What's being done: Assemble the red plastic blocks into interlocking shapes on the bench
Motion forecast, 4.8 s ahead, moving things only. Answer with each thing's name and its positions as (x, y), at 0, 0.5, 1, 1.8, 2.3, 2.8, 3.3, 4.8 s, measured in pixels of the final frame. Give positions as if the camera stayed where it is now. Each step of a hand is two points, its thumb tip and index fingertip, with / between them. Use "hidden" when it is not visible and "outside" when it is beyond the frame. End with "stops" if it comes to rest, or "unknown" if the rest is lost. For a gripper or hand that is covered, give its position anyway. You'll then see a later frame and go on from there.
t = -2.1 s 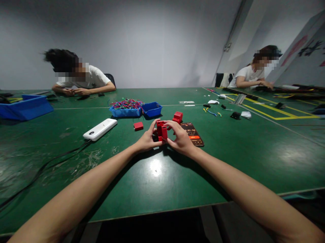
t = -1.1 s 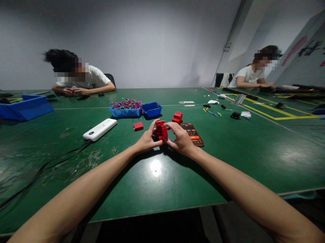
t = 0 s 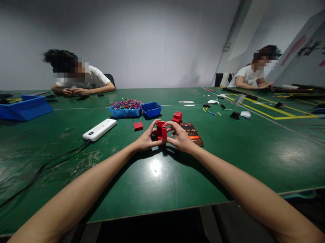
left hand: (164, 142)/(160, 120) (165, 144)/(160, 120) (163, 135)/(161, 121) (163, 134)/(160, 123) (163, 134)/(160, 123) (163, 135)/(160, 123) (158, 128)/(160, 122) (153, 134)/(147, 124)
right hand: (164, 138)/(164, 126) (165, 138)/(164, 126) (166, 138)/(163, 127) (166, 138)/(163, 127) (165, 139)/(162, 127) (161, 147)/(159, 126) stops

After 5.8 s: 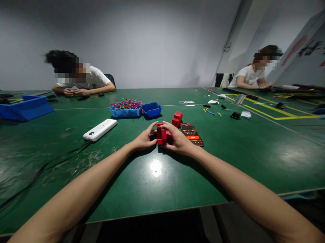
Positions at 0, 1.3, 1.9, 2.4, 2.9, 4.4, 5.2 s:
notched red plastic block: (169, 137) (171, 137) (172, 128) stops
left hand: (158, 142)/(160, 122) (163, 146)/(159, 123) stops
right hand: (162, 146)/(160, 127) (167, 143)/(165, 133) (171, 134)/(171, 123) (168, 132)/(172, 124) (169, 132)/(172, 123) (170, 131)/(174, 120) (170, 130)/(173, 125)

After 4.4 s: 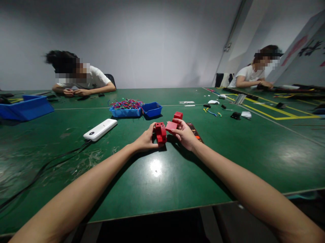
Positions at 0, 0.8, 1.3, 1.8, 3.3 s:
notched red plastic block: (172, 128) (172, 127) (174, 126) (174, 130) (170, 142)
right hand: (171, 131)/(174, 120) (170, 131)/(174, 125) (168, 126)/(170, 126) (168, 133)/(168, 127) (166, 155)/(161, 132)

